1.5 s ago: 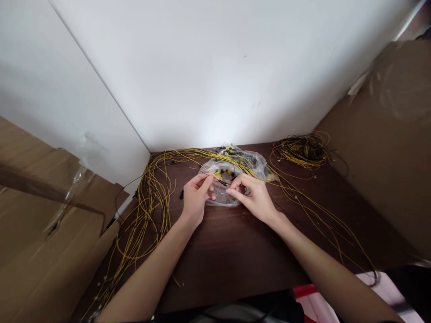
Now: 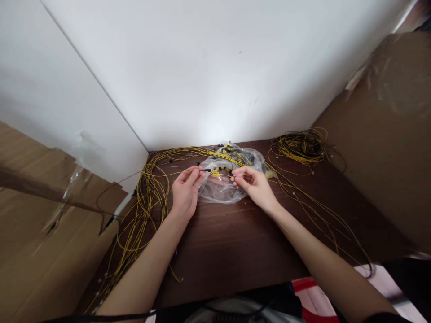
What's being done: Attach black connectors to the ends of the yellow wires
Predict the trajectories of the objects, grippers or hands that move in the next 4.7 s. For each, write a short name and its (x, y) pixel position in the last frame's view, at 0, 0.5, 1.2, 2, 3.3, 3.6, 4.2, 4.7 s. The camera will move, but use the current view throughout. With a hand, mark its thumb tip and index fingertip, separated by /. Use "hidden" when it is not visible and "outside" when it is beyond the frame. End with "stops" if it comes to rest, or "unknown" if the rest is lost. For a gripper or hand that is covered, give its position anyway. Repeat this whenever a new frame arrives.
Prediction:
yellow and black wire: (213, 174) (213, 175) (212, 175) (211, 174) (201, 175) (201, 174) (211, 177) (202, 179)
left hand: (200, 170)/(196, 168) (198, 169)/(196, 169) (199, 169)/(195, 168) (198, 169)/(195, 168) (218, 178)/(216, 177) (216, 176)/(213, 175) (204, 169)/(203, 167) (220, 180)/(222, 184)
right hand: (234, 178)/(233, 175) (234, 178)/(235, 175) (233, 180)/(228, 188) (234, 181)/(232, 181) (229, 188)/(228, 188) (231, 188)/(229, 188) (235, 184)/(231, 183) (231, 185)/(228, 183)

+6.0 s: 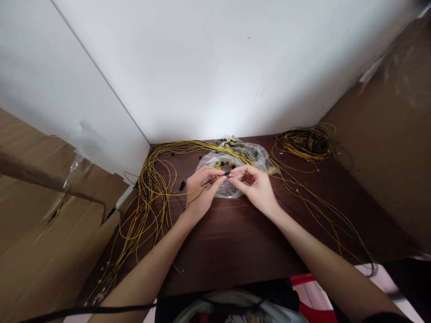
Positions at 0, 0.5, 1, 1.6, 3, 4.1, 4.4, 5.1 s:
yellow and black wire: (201, 188) (201, 199) (201, 200) (200, 199) (204, 204) (198, 207) (196, 208) (192, 211)
right hand: (230, 181)/(231, 174) (231, 177)/(232, 175) (230, 179)/(230, 178) (220, 193)/(218, 195) (227, 183)/(225, 184) unknown

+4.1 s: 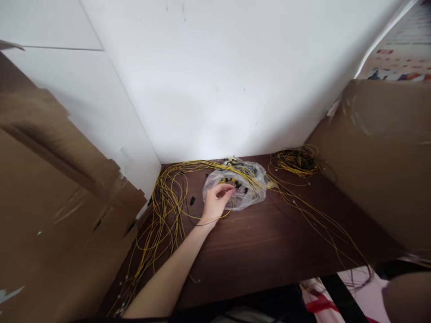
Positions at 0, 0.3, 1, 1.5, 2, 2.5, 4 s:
yellow and black wire: (210, 218) (209, 220) (205, 223) (208, 224) (206, 221) (203, 216) (206, 210)
left hand: (234, 191)/(236, 189) (234, 191)/(236, 190) (235, 192)/(236, 191) (233, 193)/(230, 182) (233, 189)/(225, 179) (230, 186)/(226, 182) (227, 183)/(222, 180)

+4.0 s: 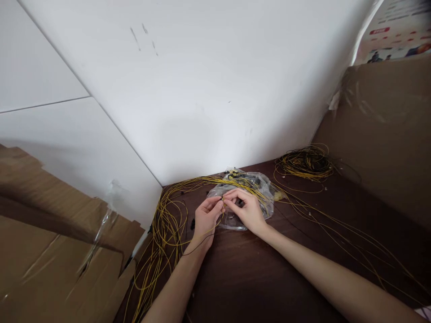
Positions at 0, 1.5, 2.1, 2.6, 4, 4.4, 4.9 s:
right hand: (226, 201)/(225, 202) (224, 206)/(228, 210) (228, 202)/(224, 205) (241, 190)/(236, 191) (233, 204)/(227, 200) (233, 204)/(226, 203) (235, 206)/(222, 203)

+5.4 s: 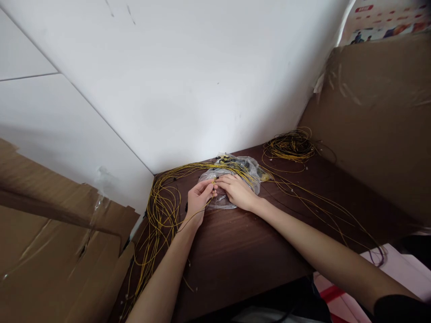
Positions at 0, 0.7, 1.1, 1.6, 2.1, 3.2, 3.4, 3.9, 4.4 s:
right hand: (225, 191)/(213, 186) (224, 183)/(218, 181) (220, 183)/(218, 182) stops

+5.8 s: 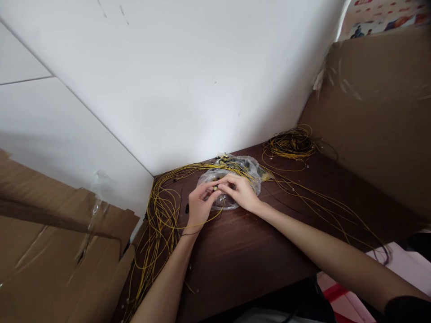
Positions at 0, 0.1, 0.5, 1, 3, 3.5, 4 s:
yellow and black wire: (204, 222) (204, 221) (205, 222) (204, 220) (317, 171) (315, 179) (310, 190)
small black connector: (216, 187) (216, 187) (215, 188) hidden (167, 167) (218, 153) hidden
left hand: (220, 192)/(219, 183) (221, 192)/(219, 183) (221, 192)/(218, 184) (216, 188)/(210, 181) (176, 165)/(169, 161) (222, 155)/(218, 151) (223, 151)/(220, 150)
right hand: (219, 186)/(216, 186) (220, 185)/(217, 185) (220, 186)/(218, 189) (216, 185)/(219, 198) unknown

